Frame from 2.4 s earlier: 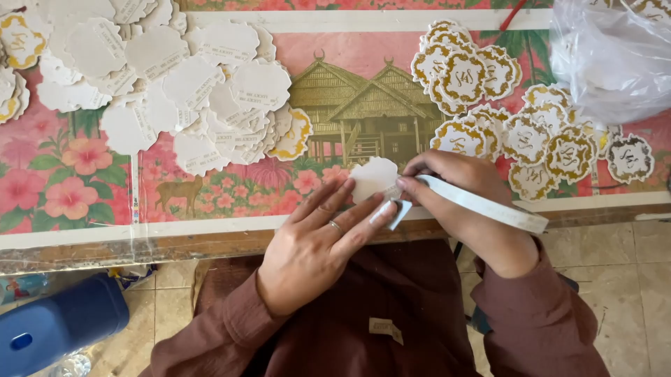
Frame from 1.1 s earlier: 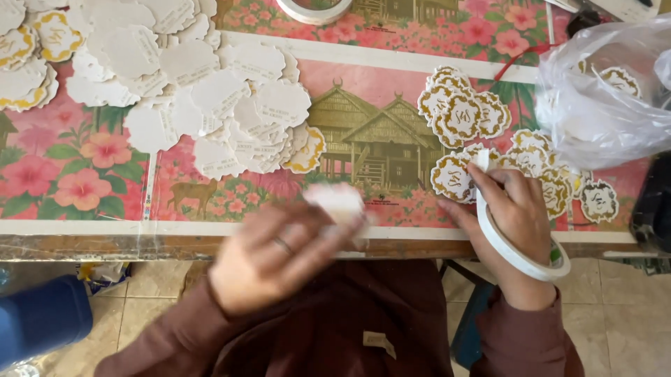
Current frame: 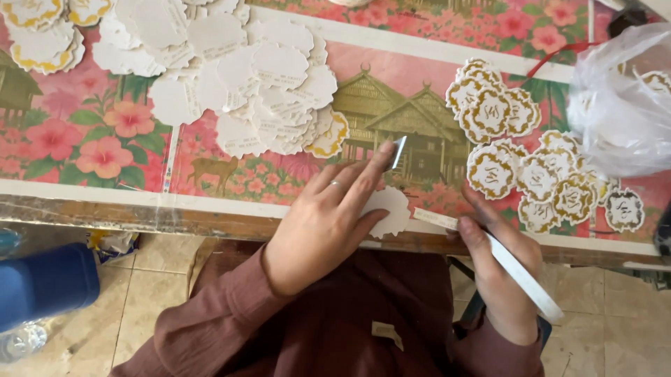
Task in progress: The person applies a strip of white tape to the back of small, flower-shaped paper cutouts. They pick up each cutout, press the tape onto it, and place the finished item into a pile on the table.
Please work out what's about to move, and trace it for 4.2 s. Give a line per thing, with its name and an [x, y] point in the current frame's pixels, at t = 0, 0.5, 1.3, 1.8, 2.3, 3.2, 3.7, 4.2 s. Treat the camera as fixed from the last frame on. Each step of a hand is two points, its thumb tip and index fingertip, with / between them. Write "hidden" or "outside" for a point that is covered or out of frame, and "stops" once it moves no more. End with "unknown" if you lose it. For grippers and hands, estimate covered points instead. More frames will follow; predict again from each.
white tape roll: [522, 276] [489, 237] [481, 316] [545, 242] [579, 236] [512, 272] [477, 265] [508, 278]
small metal blade: [398, 153] [378, 229] [405, 218] [372, 199] [486, 118] [373, 163] [393, 223] [403, 222]
flower-shaped paper cutout: [386, 212] [384, 207] [385, 206] [337, 160] [289, 103] stops
flower-shaped paper cutout: [491, 171] [491, 171] [491, 171] [493, 169] [507, 166] [389, 209] [392, 202] [394, 202]
left hand: [387, 209]/[388, 151] [345, 246]/[373, 223] [398, 242]/[410, 211] [335, 196]/[357, 190] [452, 175]/[475, 108] [373, 212]/[360, 164] [359, 239]/[386, 218] [399, 253]/[400, 216]
right hand: [464, 222]/[472, 192] [411, 213]/[399, 187] [421, 241]/[428, 255] [482, 201]/[506, 172] [543, 177]/[561, 164] [448, 225]/[438, 230] [408, 217]/[403, 226] [444, 223]/[453, 208]

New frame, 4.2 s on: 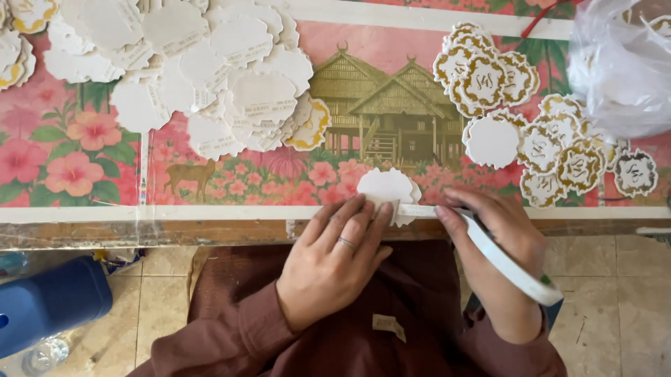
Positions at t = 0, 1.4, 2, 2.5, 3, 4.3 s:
white tape roll: [511, 262] [484, 287] [487, 273] [499, 294] [527, 332] [525, 255]
small metal blade: [393, 213] [199, 36] [379, 219] [399, 224] [404, 238] [405, 165]
flower-shaped paper cutout: [384, 192] [242, 107] [227, 96] stops
flower-shaped paper cutout: [407, 194] [386, 205] [385, 203] [391, 204] [393, 241] hidden
flower-shaped paper cutout: [492, 141] [492, 141] [492, 141] [492, 141] [492, 141] [464, 162]
left hand: [392, 245]/[390, 207] [241, 111]/[173, 52] [346, 245]/[369, 215] [381, 246]/[394, 221] [371, 254]/[400, 231] [382, 205]/[399, 159]
right hand: [438, 209]/[447, 192] [419, 226]/[409, 213] [419, 219]/[410, 203] [441, 232]/[442, 216] [486, 262]/[493, 251] [456, 191]/[472, 177]

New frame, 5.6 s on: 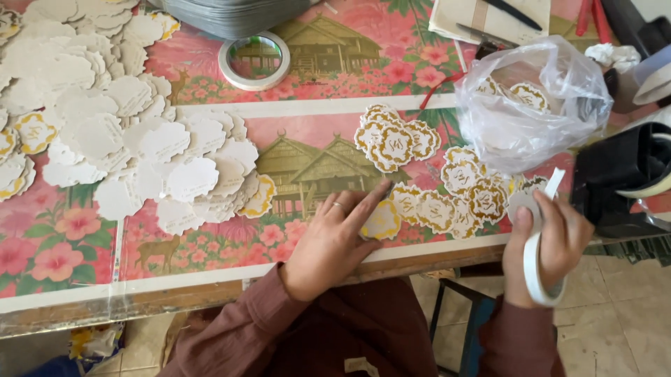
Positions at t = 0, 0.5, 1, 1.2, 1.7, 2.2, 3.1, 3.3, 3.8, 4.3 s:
white tape roll: [543, 268] [438, 280] [440, 310] [425, 323] [434, 319] [454, 271] [437, 274] [424, 344] [452, 305] [428, 303]
small metal blade: [386, 185] [349, 170] [297, 188] [314, 243] [263, 219] [329, 236] [345, 253] [353, 246] [340, 221] [321, 213]
flower-shaped paper cutout: [381, 219] [376, 214] [330, 239] [322, 240] [322, 240] [327, 249] [331, 240] [332, 239] [335, 249] [345, 256]
left hand: [386, 242]/[386, 183] [365, 224]/[351, 164] [317, 232]/[295, 184] [335, 301]/[317, 237] [318, 278]/[259, 211] [328, 270]/[319, 233] [355, 284]/[341, 250] [348, 272]/[352, 240] [338, 266]/[333, 216] [341, 276]/[321, 208]
right hand: [525, 207]/[538, 195] [387, 230]/[392, 228] [391, 265]/[389, 245] [369, 298]/[357, 271] [382, 278]/[385, 266] [398, 245]/[396, 222] [383, 235]/[383, 223] [358, 306]/[354, 297] [408, 264]/[411, 251] [361, 256]/[367, 253]

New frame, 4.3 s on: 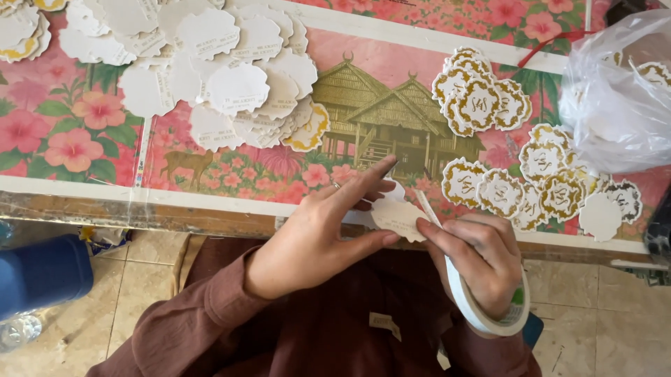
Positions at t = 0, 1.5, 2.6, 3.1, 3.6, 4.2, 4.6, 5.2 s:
white tape roll: [486, 293] [462, 286] [489, 275] [484, 271] [482, 268] [488, 260] [494, 242] [454, 292]
small metal blade: [389, 163] [361, 164] [374, 147] [364, 258] [321, 137] [341, 147] [322, 119] [358, 169]
flower-shaped paper cutout: [401, 219] [388, 215] [413, 222] [416, 202] [414, 204] [417, 193] [418, 187] [265, 108]
dark-bordered flower-shaped paper cutout: hidden hidden hidden [373, 224] [359, 207] [367, 197] [336, 191] [340, 204]
left hand: [394, 240]/[391, 158] [366, 215]/[363, 160] [392, 222]/[374, 141] [345, 249]/[360, 242] [350, 213]/[318, 135] [360, 206]/[343, 142] [357, 182]/[314, 114] [342, 233]/[342, 160]
right hand: [414, 223]/[424, 222] [399, 238]/[424, 219] [430, 234]/[445, 231] [441, 217]/[445, 206] [432, 214]/[440, 209] [433, 196]/[444, 190] [438, 190]/[443, 194] [389, 237]/[394, 216]

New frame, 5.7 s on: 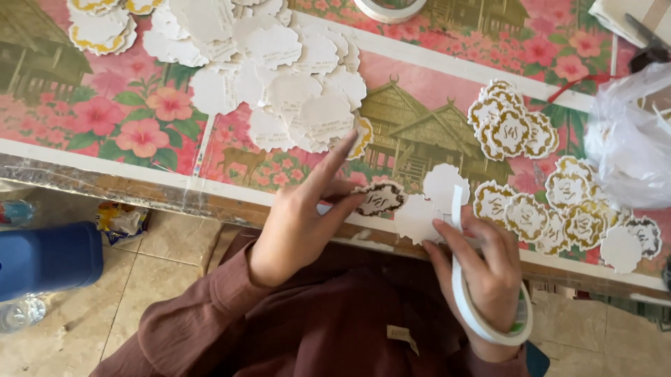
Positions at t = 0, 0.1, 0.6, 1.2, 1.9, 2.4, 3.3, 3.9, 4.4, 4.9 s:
white tape roll: [491, 299] [493, 293] [516, 295] [472, 280] [455, 341] [526, 234] [532, 244] [494, 272] [449, 275] [474, 284]
small metal blade: [353, 134] [350, 127] [404, 229] [380, 238] [402, 228] [361, 140] [424, 145] [386, 216] [360, 229] [375, 230]
dark-bordered flower-shaped paper cutout: [380, 197] [379, 195] [385, 213] [386, 215] [390, 218] [334, 120] [320, 98] stops
flower-shaped paper cutout: [419, 218] [422, 216] [433, 198] [433, 198] [433, 198] [440, 196] [428, 194] [364, 212] [366, 212] [371, 213]
flower-shaped paper cutout: [446, 186] [446, 186] [446, 186] [446, 186] [446, 186] [457, 166] [441, 194] stops
left hand: [362, 201]/[351, 135] [357, 194]/[347, 129] [377, 249]/[397, 221] [360, 248]/[377, 231] [384, 253]/[405, 222] [346, 143]/[354, 129] [412, 191]/[419, 137] [344, 223]/[382, 208] [332, 245]/[353, 223] [370, 255]/[372, 224]
right hand: [429, 239]/[438, 223] [430, 241]/[447, 221] [458, 247]/[460, 218] [405, 235]/[401, 208] [398, 287]/[387, 280] [450, 194]/[472, 162] [476, 199]/[480, 182] [429, 230]/[429, 197] [388, 230]/[386, 197] [417, 232]/[426, 212]

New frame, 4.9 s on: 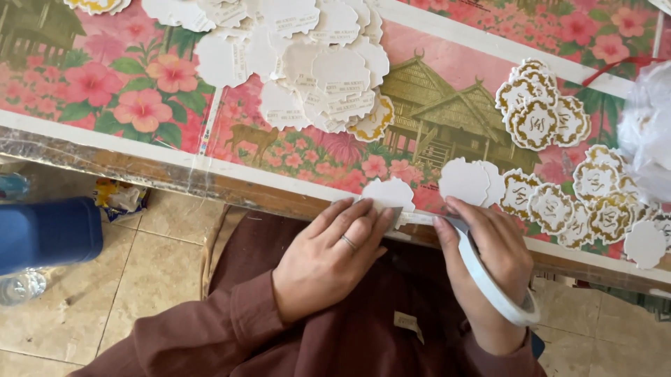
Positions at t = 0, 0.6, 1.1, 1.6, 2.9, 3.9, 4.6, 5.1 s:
white tape roll: [497, 279] [536, 252] [562, 232] [568, 226] [573, 261] [526, 290] [524, 283] [551, 270]
small metal blade: [393, 218] [407, 208] [467, 113] [526, 120] [510, 153] [441, 190] [427, 221] [451, 253]
flower-shaped paper cutout: [388, 199] [380, 192] [338, 69] [338, 69] [338, 69] [338, 69] [338, 69] hidden
flower-shaped paper cutout: [464, 182] [463, 183] [477, 182] [483, 178] hidden [430, 210] [422, 201] [426, 217]
flower-shaped paper cutout: [486, 184] [484, 181] [489, 157] hidden [483, 161] stops
left hand: [387, 244]/[392, 211] [368, 215]/[394, 204] [416, 138]/[447, 102] [464, 175]/[520, 120] [461, 190]/[506, 145] [416, 238]/[435, 184] [416, 253]/[425, 218] [411, 252]/[446, 244]
right hand: [437, 221]/[448, 200] [457, 209]/[481, 175] [505, 162]/[511, 161] [543, 153]/[543, 153] [541, 197]/[554, 170] [460, 232]/[457, 200] [462, 221]/[472, 205] [476, 205]/[501, 172]

